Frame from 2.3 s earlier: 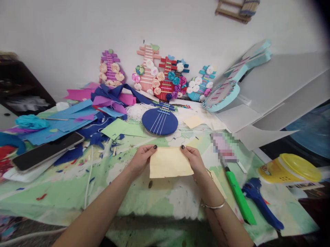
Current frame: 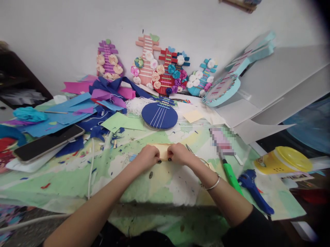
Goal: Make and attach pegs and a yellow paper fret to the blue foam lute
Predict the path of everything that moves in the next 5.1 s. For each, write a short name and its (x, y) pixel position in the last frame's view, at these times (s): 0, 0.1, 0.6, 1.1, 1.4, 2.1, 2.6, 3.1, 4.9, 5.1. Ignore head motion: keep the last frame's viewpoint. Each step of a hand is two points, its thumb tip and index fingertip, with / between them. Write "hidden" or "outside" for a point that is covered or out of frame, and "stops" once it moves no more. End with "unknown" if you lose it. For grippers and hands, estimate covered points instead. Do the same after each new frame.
left hand: (158, 159)/(157, 162) (158, 158)/(157, 162) (153, 158)/(153, 162) (156, 157)/(153, 159) (154, 152)/(152, 156) (156, 152)/(156, 151) (161, 150)/(160, 153) (161, 152)/(162, 155) (159, 158)/(162, 159) (158, 157)/(161, 159)
right hand: (172, 157)/(169, 158) (170, 156)/(166, 156) (165, 156)/(163, 158) (164, 156)/(164, 158) (164, 148)/(160, 150) (169, 151)/(169, 150) (170, 151)/(168, 152) (171, 151)/(167, 152) unknown

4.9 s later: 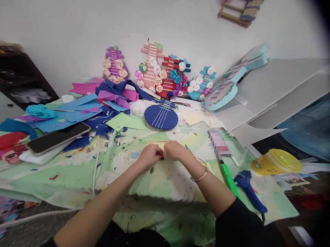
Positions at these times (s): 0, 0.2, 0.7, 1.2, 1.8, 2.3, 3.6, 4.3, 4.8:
pale yellow paper sheet: (160, 146) (162, 149) (167, 150) (158, 155) (158, 156) (164, 152) (163, 156) (162, 152) (162, 156)
left hand: (160, 157)/(163, 158) (159, 156)/(162, 158) (162, 156)/(161, 156) (157, 151)/(155, 146) (157, 152)/(155, 146) (158, 152)/(158, 146) (157, 168)/(160, 168) (159, 149)/(158, 147) (163, 148)/(165, 151)

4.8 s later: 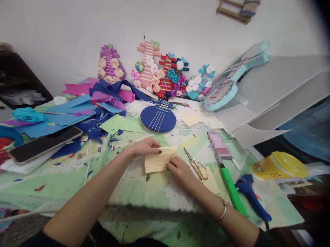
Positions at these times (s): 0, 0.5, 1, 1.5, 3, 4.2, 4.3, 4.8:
pale yellow paper sheet: (159, 161) (161, 160) (160, 158) (161, 158) (160, 150) stops
left hand: (159, 152)/(162, 155) (159, 149)/(164, 150) (156, 152)/(160, 151) (157, 150)/(158, 155) (156, 146)/(158, 144) (157, 157)/(156, 161) (157, 158)/(155, 161) (154, 159)/(153, 159)
right hand: (170, 167)/(168, 171) (175, 155)/(172, 144) (169, 156)/(169, 155) (167, 154)/(162, 153) (168, 152)/(167, 148) (166, 156)/(164, 160) (167, 155)/(164, 160) (166, 159)/(162, 160)

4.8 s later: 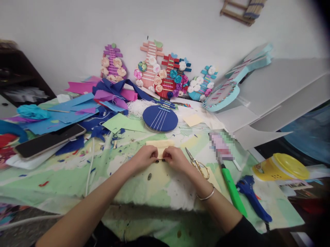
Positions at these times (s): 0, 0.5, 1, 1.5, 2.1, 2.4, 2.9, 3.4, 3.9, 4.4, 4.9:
left hand: (156, 157)/(155, 158) (153, 159)/(154, 162) (148, 159)/(148, 162) (147, 158)/(149, 161) (147, 154)/(147, 156) (159, 163)/(158, 163) (157, 157)/(158, 160) stops
right hand: (168, 158)/(164, 158) (163, 158)/(159, 159) (165, 160)/(161, 160) (166, 158)/(164, 159) (174, 159)/(173, 160) (173, 157)/(173, 160) (177, 156)/(175, 159) (176, 156)/(172, 157) (171, 156)/(166, 159) (170, 160)/(165, 161) (168, 160)/(165, 161)

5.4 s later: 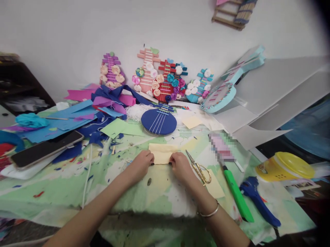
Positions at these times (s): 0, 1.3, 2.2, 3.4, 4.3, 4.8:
left hand: (150, 160)/(151, 164) (147, 161)/(151, 159) (162, 162)/(160, 160) (156, 161)/(155, 163) (155, 162)/(155, 163) (149, 159)/(153, 161)
right hand: (175, 163)/(171, 164) (179, 164)/(177, 165) (173, 163)/(170, 164) (167, 161)/(168, 164) (167, 163)/(167, 166) (165, 165)/(161, 165)

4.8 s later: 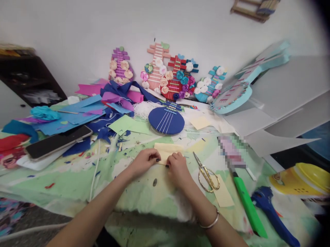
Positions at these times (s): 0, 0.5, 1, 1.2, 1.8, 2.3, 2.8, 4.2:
left hand: (156, 160)/(160, 161) (151, 161)/(153, 162) (152, 160)/(153, 158) (152, 160)/(155, 160) (157, 160)/(159, 163) (158, 159)/(159, 163) (163, 161)/(160, 165) (160, 159)/(158, 164)
right hand: (172, 166)/(168, 166) (171, 163)/(167, 164) (170, 163)/(173, 159) (170, 162)/(173, 159) (181, 162)/(178, 165) (177, 164)/(177, 166) (180, 162)/(179, 167) (182, 163)/(180, 168)

